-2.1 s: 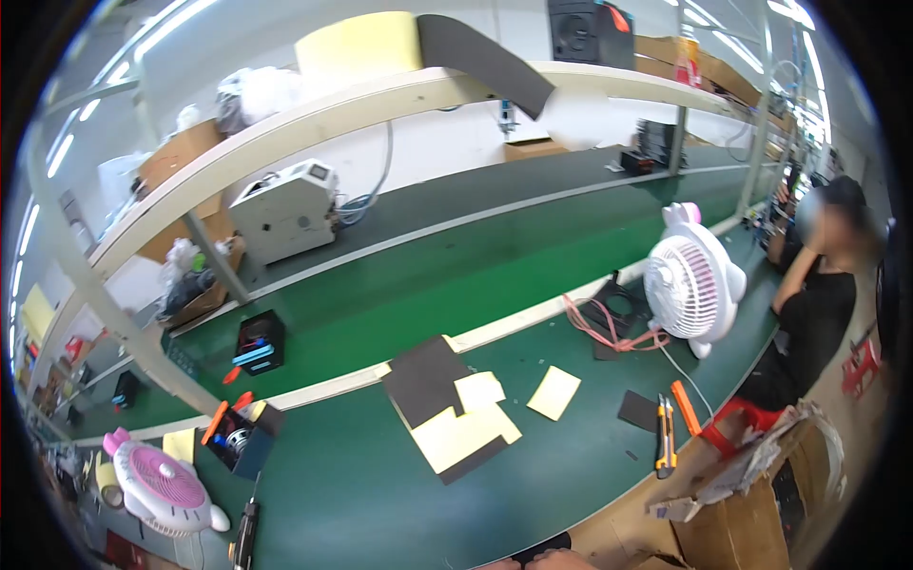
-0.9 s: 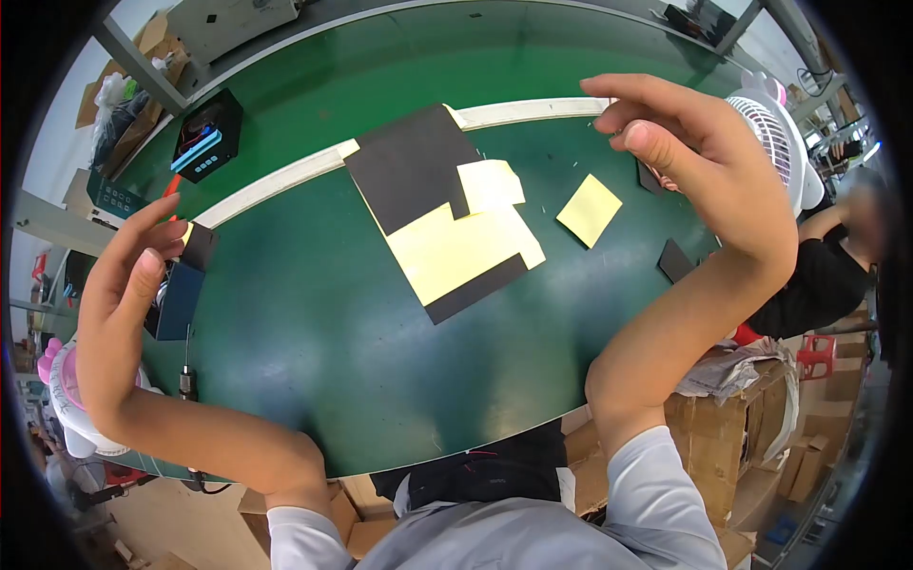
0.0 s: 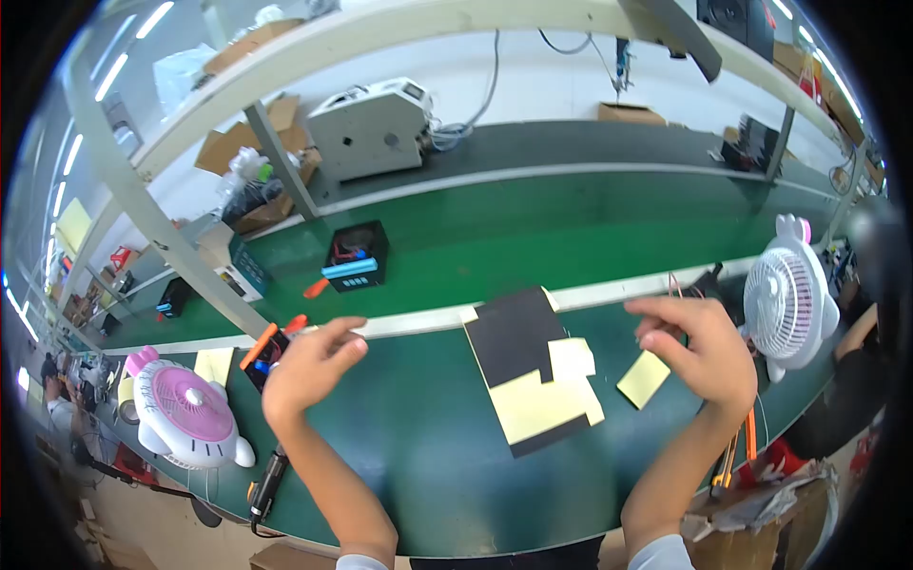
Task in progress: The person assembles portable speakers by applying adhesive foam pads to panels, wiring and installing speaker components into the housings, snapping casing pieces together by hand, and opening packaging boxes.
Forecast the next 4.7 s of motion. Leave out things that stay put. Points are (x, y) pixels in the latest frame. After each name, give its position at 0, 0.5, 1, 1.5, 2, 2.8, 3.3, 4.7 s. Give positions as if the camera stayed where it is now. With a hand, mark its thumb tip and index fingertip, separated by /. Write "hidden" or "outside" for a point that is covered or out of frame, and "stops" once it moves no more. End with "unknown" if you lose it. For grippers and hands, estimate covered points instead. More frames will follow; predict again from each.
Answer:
black speaker housing with blue handle: (357, 256) (357, 256) (381, 244) (383, 257) (418, 485) (414, 488) (410, 476) (410, 476)
round speaker driver: hidden (364, 237) (376, 311) (397, 406) (426, 505) (417, 508) (408, 494) (408, 494)
black plastic panel with round hole: (705, 295) (705, 295) (705, 295) (705, 295) (705, 295) (705, 295) (705, 295) (696, 263)
left hand: (362, 345)/(357, 323) (355, 330)/(344, 317) (404, 260)/(382, 248) (369, 275)/(360, 263) (348, 483)/(364, 486) (367, 483)/(362, 486) outside outside
right hand: (649, 339)/(637, 308) (667, 360)/(664, 315) (684, 381)/(682, 327) (695, 364)/(692, 320) (656, 396)/(649, 344) (653, 538)/(650, 532) (720, 523)/(724, 517) (717, 292)/(727, 296)

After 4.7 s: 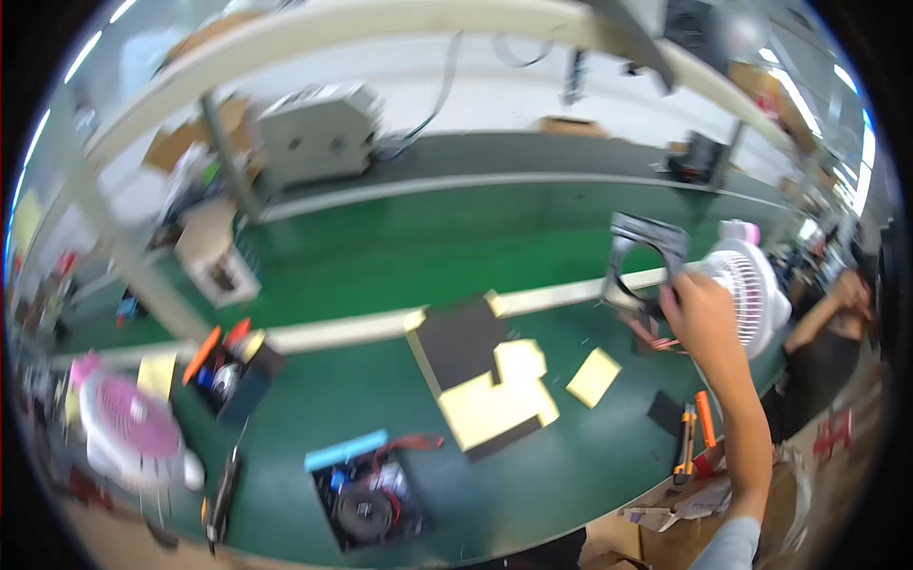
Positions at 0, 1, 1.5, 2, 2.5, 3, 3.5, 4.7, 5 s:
round speaker driver: (365, 513) (364, 506) (445, 525) (456, 503) (448, 498) (446, 499) (454, 518) stops
black plastic panel with round hole: (643, 265) (503, 499) (504, 485) (469, 477) (447, 476) (448, 473) (462, 513) stops
left hand: outside (346, 505)/(339, 516) (387, 535)/(391, 541) (486, 568)/(487, 546) (503, 566)/(494, 531) (504, 564)/(495, 533) outside/(501, 546) (452, 463)/(492, 394) (480, 445)/(518, 407)
right hand: (666, 291)/(676, 294) (493, 563)/(496, 543) (459, 556)/(463, 504) (456, 527)/(464, 482) (459, 520)/(446, 481) (461, 520)/(441, 489) (484, 445)/(489, 402) (574, 455)/(562, 448) (558, 450)/(557, 435)

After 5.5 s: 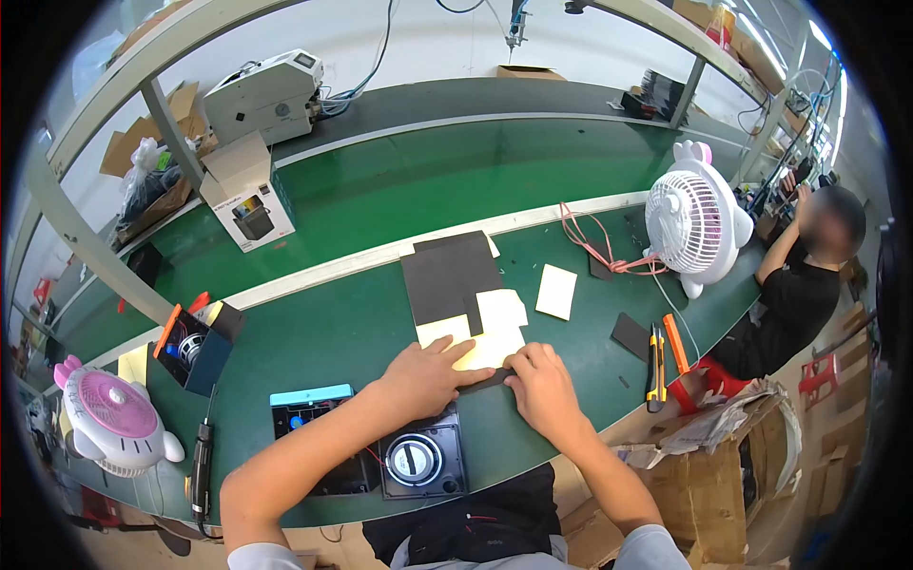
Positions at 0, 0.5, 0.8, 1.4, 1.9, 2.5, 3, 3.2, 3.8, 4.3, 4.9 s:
black speaker housing with blue handle: (337, 459) (337, 459) (337, 459) (337, 459) (337, 459) (346, 453) (361, 477) (363, 482) (356, 494) (355, 496) (346, 495)
round speaker driver: (412, 459) (412, 459) (412, 459) (412, 459) (428, 457) (425, 428) (426, 410) (416, 409) stops
black plastic panel with round hole: (422, 452) (422, 452) (422, 452) (415, 455) (447, 446) (437, 412) (424, 400) (414, 398) stops
small black foam pad: hidden (489, 417) (417, 457) (407, 465) (410, 450) (413, 434) (428, 413) (418, 410) stops
left hand: (454, 396)/(493, 372) (454, 393)/(493, 371) (452, 393)/(491, 372) (419, 388)/(432, 355) (419, 492)/(429, 460) (322, 423)/(317, 394) (325, 442)/(328, 428) (331, 443)/(329, 434) (330, 445)/(331, 435) stops
right hand: (510, 383)/(510, 367) (490, 418)/(498, 412) (408, 465)/(410, 458) (445, 467)/(433, 436) (498, 440)/(466, 397) (451, 374)/(417, 386) (442, 370)/(438, 354) (414, 364)/(421, 352) (341, 447)/(341, 441) stops

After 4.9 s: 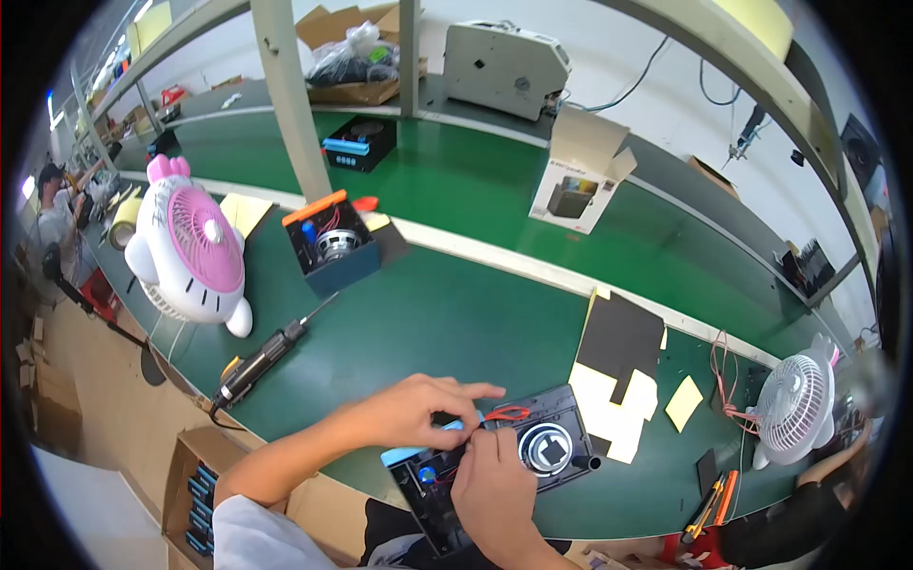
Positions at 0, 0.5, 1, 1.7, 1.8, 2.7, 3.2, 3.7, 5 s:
black speaker housing with blue handle: (432, 487) (433, 485) (436, 489) (442, 501) (439, 499) (428, 486) (430, 487) (471, 495) (466, 486)
white and teal packaging box: (578, 178) (578, 178) (578, 178) (578, 178) (578, 178) (578, 178) (578, 178) (578, 178) (449, 265)
left hand: (457, 442)/(469, 433) (446, 438)/(454, 432) (444, 434)/(454, 427) (453, 445)/(454, 441) (450, 445)/(454, 441) (443, 437)/(440, 432) (445, 436)/(450, 427) (432, 464)/(442, 451) (431, 453)/(445, 445)
right hand: (468, 453)/(475, 442) (464, 452)/(474, 435) (465, 444)/(474, 441) (468, 471)/(473, 458) (462, 458)/(470, 448) (456, 443)/(459, 433) (454, 453)/(459, 438) (613, 355)/(612, 345) (492, 326)/(495, 304)

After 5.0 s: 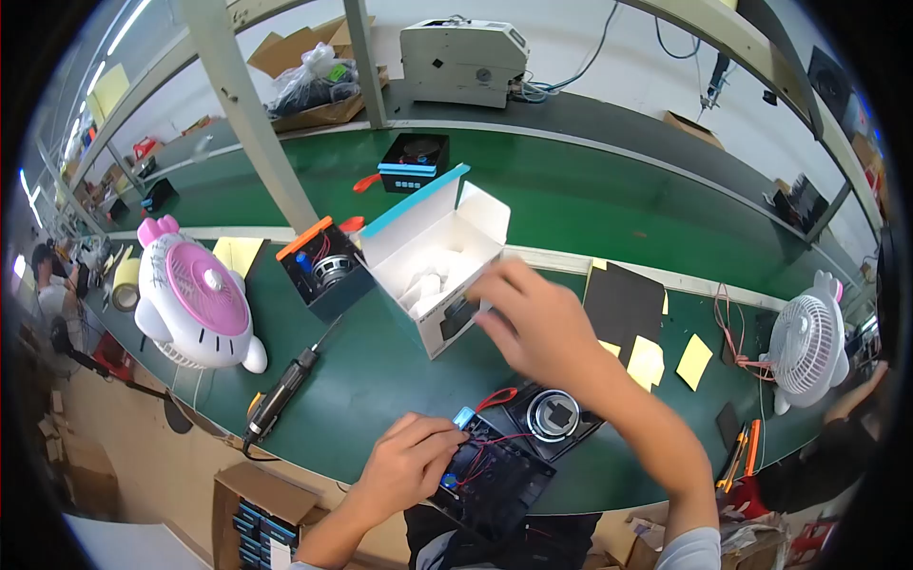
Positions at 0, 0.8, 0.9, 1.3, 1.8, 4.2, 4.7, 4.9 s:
black speaker housing with blue handle: (488, 476) (457, 481) (459, 485) (455, 485) (471, 486) hidden hidden hidden
left hand: (451, 450)/(463, 440) (468, 436)/(466, 425) (469, 435)/(463, 428) (467, 434)/(460, 428) (459, 428)/(473, 400) unknown
right hand: (484, 324)/(483, 304) (491, 470)/(477, 458) (494, 468)/(464, 448) (485, 465)/(463, 451) (488, 465)/(475, 459) unknown

